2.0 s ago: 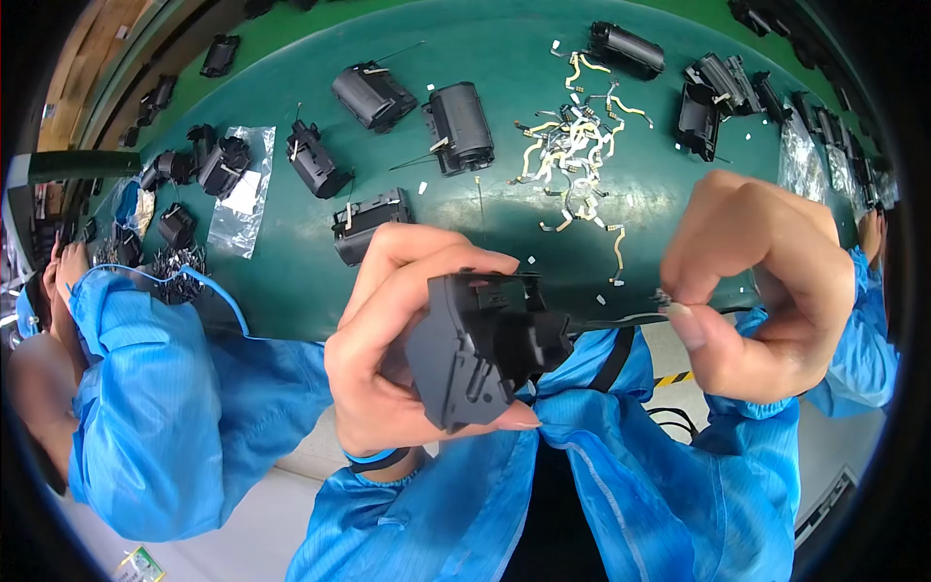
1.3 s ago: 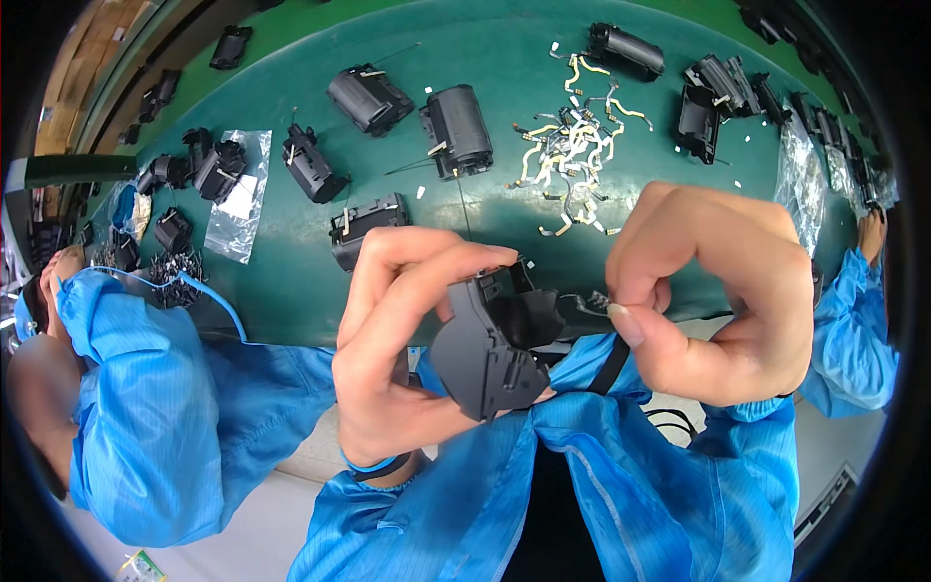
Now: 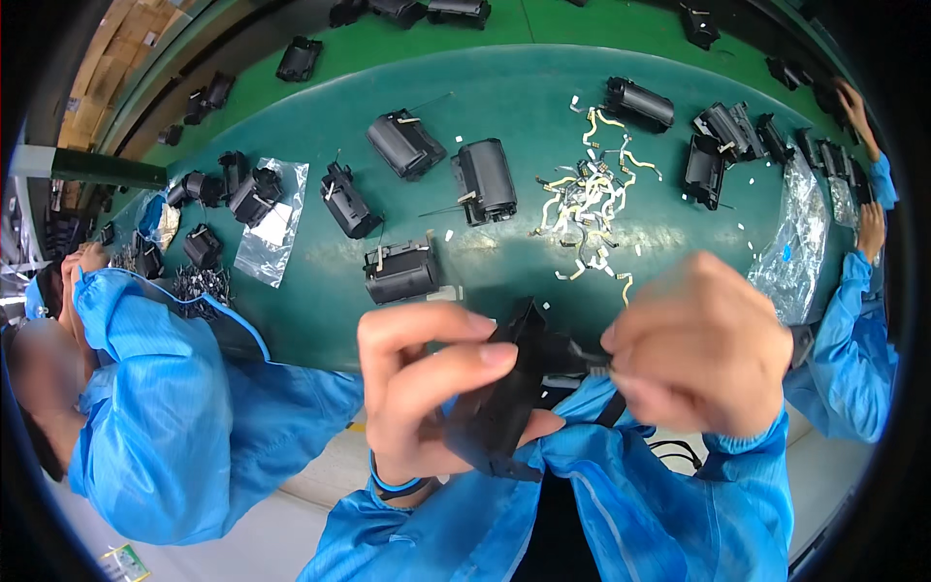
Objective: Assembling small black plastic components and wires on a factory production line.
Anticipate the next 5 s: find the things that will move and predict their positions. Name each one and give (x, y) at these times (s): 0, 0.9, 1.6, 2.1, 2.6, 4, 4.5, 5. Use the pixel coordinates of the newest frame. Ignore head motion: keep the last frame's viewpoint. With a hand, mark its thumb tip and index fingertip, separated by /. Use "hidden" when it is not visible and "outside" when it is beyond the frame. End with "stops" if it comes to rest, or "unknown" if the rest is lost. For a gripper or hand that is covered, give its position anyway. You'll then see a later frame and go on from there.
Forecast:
black plastic housing: (506, 390) (484, 366) (456, 346) (474, 348) (458, 336) (546, 339) (553, 349) (556, 344)
yellow flex cable: (591, 358) (575, 342) (537, 317) (557, 358) hidden (539, 368) (549, 358) (553, 343)
left hand: (567, 405)/(496, 356) (561, 432)/(467, 296) (533, 410)/(407, 276) (542, 407)/(438, 287) (539, 392)/(404, 284) (540, 367)/(518, 341) (536, 370)/(518, 338) (533, 354)/(532, 324)
right hand: (603, 364)/(627, 360) (592, 341)/(608, 331) (565, 337)/(569, 307) (561, 343)/(560, 359) (544, 346)/(544, 306) (558, 364)/(560, 339) (570, 365)/(572, 341) (576, 366)/(574, 342)

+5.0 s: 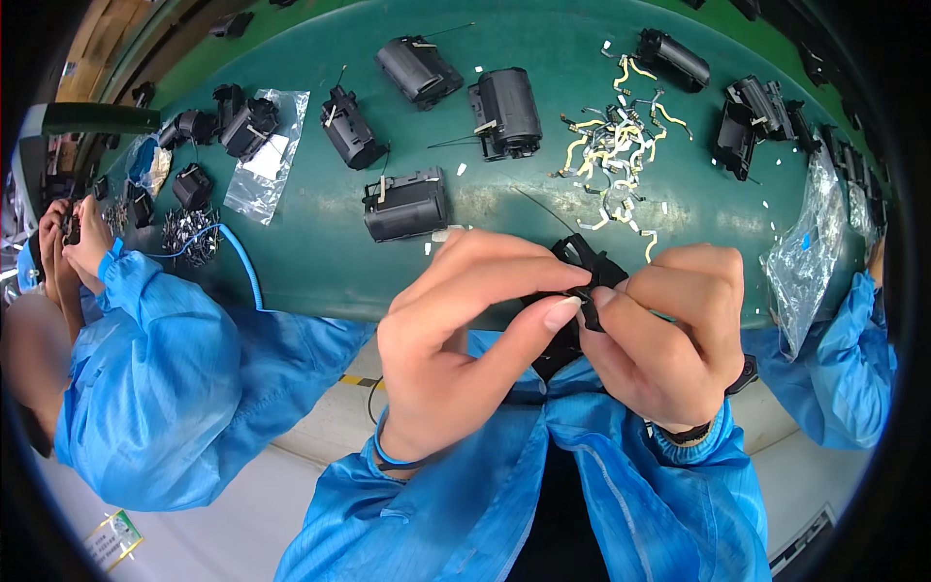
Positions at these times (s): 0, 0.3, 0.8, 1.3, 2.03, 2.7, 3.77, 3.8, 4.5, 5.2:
black plastic housing: (579, 298) (591, 301) (581, 297) (573, 305) (597, 303) (611, 278) outside outside outside outside
yellow flex cable: (576, 297) (611, 311) (585, 321) (578, 320) (625, 336) (638, 306) hidden hidden hidden hidden
black plastic housing: hidden hidden hidden hidden hidden hidden hidden hidden outside (584, 32)
left hand: (554, 307)/(556, 272) (569, 325)/(570, 285) (567, 333)/(546, 314) (574, 342)/(554, 301) (588, 355)/(568, 320) (571, 326)/(570, 299) (598, 364)/(583, 364) (594, 353)/(581, 354) (595, 308)/(582, 300) (620, 364)/(614, 361)
right hand: (596, 325)/(603, 298) (585, 309)/(615, 286) (594, 322)/(613, 296) (591, 309)/(613, 299) (602, 303)/(642, 294) (634, 273)/(647, 231) outside outside outside (587, 63)/(603, 14)

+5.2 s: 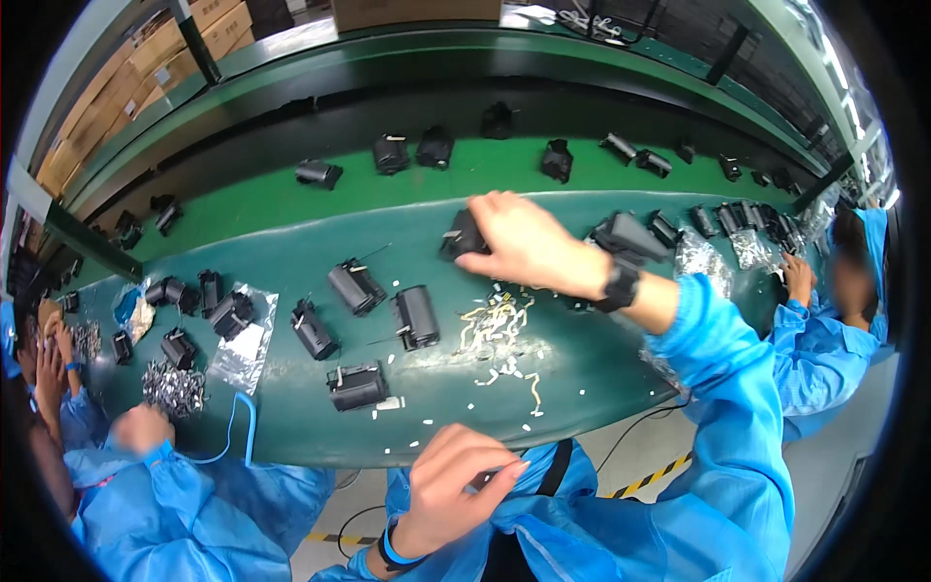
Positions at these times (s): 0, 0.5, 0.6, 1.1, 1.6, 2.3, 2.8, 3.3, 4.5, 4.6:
black plastic housing: (556, 160) (574, 154) (549, 146) (436, 187) (276, 264) (284, 259) stops
black plastic housing: (319, 175) (319, 175) (319, 175) (319, 175) (319, 175) (327, 169) (393, 217) (397, 247) stops
black plastic housing: (435, 148) (435, 148) (435, 148) (435, 148) (435, 148) (435, 148) (435, 148) (517, 137) (561, 124) (572, 114)
left hand: (518, 462)/(510, 461) (510, 456)/(499, 456) (499, 454)/(488, 454) (509, 452)/(499, 449) (503, 461)/(490, 459) (477, 441)/(466, 437) (478, 447)/(468, 445) (468, 438)/(461, 438) (478, 447)/(471, 447) (479, 446)/(472, 445)
right hand: (471, 258)/(481, 212) (575, 182)/(573, 138) (561, 181)/(546, 127) (460, 214)/(435, 152) (297, 280)/(277, 232) (339, 165)/(340, 175) (408, 202)/(431, 216) (525, 153)/(529, 113) (569, 104)/(560, 125) (592, 93)/(567, 111)

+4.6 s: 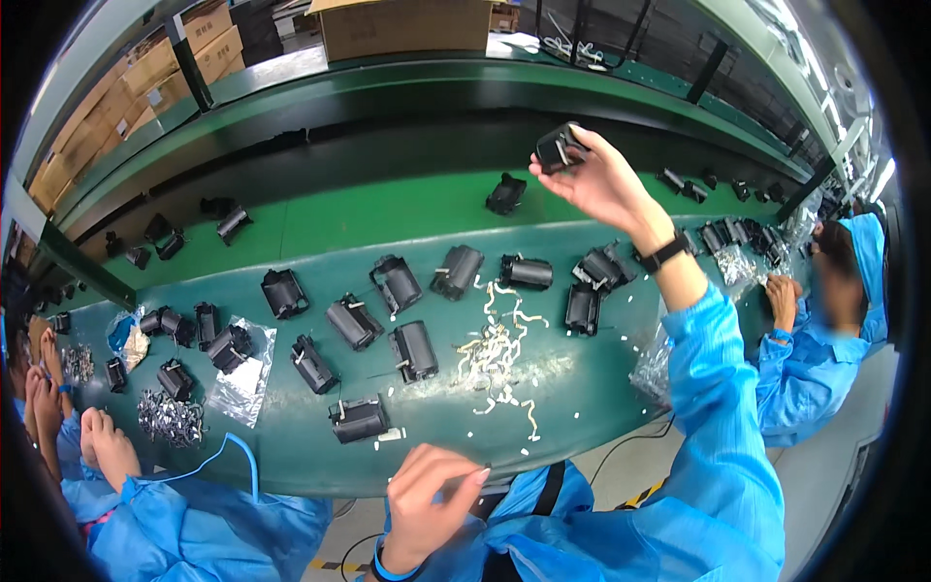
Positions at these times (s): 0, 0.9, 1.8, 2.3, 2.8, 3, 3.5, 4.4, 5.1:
black plastic housing: (560, 150) hidden (584, 375) stops
yellow flex cable: (531, 418) (531, 418) (531, 418) (529, 400) (495, 406) (507, 397) (477, 396) (480, 392) (487, 407)
left hand: (479, 471)/(473, 470) (495, 459)/(491, 436) (453, 462)/(448, 446) (457, 449)/(453, 437) (483, 427)/(478, 402) (497, 431)/(492, 400) (467, 423)/(458, 398) (435, 421)/(424, 402) (430, 426)/(424, 410)
right hand: (578, 126)/(554, 145) (550, 257)/(558, 238) (593, 392)/(569, 334) (534, 408)/(537, 391) (521, 411)/(527, 404) (521, 408)/(527, 399) (498, 403)/(498, 395) (505, 392)/(501, 375) (499, 411)/(498, 391)

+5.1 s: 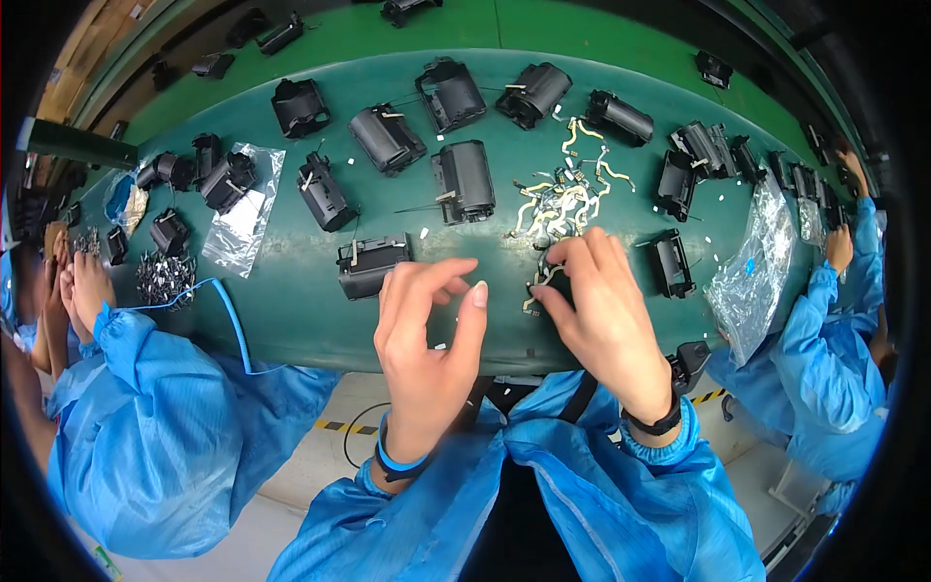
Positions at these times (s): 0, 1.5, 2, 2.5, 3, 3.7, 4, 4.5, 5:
yellow flex cable: (547, 278) (584, 287) (614, 299) (613, 292) (599, 312) (548, 336) (575, 335) (618, 331) (639, 264)
left hand: (472, 291)/(469, 268) (547, 310)/(529, 276) (571, 350)/(583, 332) (549, 313)/(565, 294) (543, 308)/(551, 294) (537, 322)/(540, 308) (552, 354)/(575, 332) (601, 343)/(631, 315) (502, 45)/(488, 7)
right hand: (558, 286)/(564, 260) (584, 322)/(581, 302) (588, 313)/(574, 294) (588, 305)/(584, 276) (579, 321)/(600, 278) (573, 334)/(581, 317) (585, 362)/(579, 344) (610, 341)/(607, 330) (645, 274)/(646, 271)

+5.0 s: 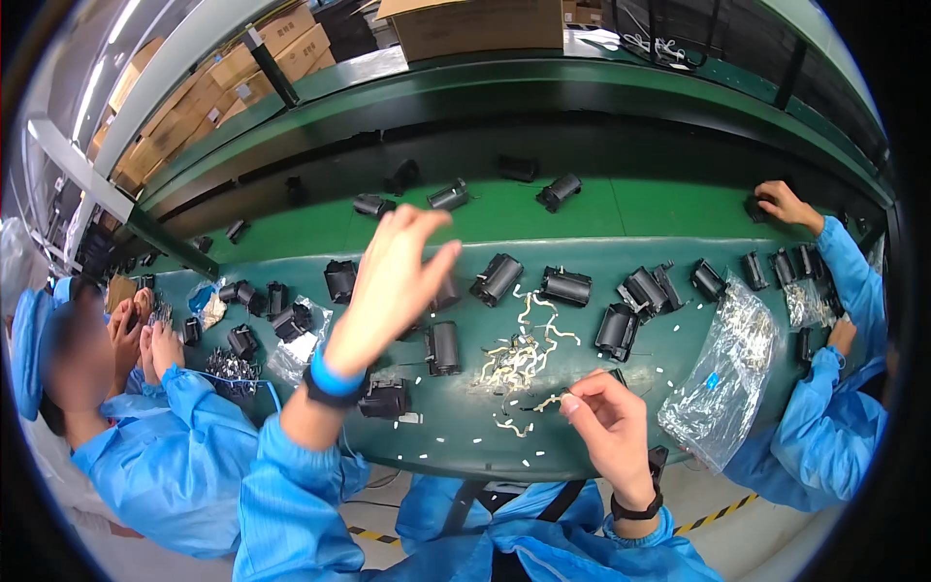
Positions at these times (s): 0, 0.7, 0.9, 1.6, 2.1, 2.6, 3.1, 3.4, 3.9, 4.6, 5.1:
yellow flex cable: (550, 402) hidden hidden (772, 431) (729, 424) (634, 424) (621, 399) (610, 416) (579, 440) (579, 462) (517, 441)
black plastic housing: (449, 196) (433, 181) (381, 208) (600, 402) (665, 360) stops
black plastic housing: (372, 207) (372, 207) (372, 207) (372, 207) (372, 207) (324, 234) (278, 262) (301, 288) hidden hidden hidden
black plastic housing: (402, 176) (402, 176) (402, 176) (402, 176) (402, 176) (402, 176) (402, 176) (402, 176) (451, 171) (511, 168) (323, 271)
left hand: (450, 253)/(441, 223) (423, 187)/(429, 174) (383, 199)/(393, 178) (589, 388)/(597, 344) (673, 338)/(675, 312) (438, 204)/(407, 167) (282, 272)/(281, 221) (298, 306)/(300, 256) (467, 184)/(494, 140) (502, 187)/(491, 162) (317, 269)/(307, 279)
right hand: (558, 408)/(560, 406) (521, 416)/(525, 415) (535, 405)/(538, 403) (775, 446)/(772, 440) (738, 428)/(735, 428) (651, 420)/(651, 423) (642, 398)/(638, 405) (622, 418)/(621, 425) (597, 440)/(600, 437) (590, 462)/(591, 461) (537, 443)/(539, 442)

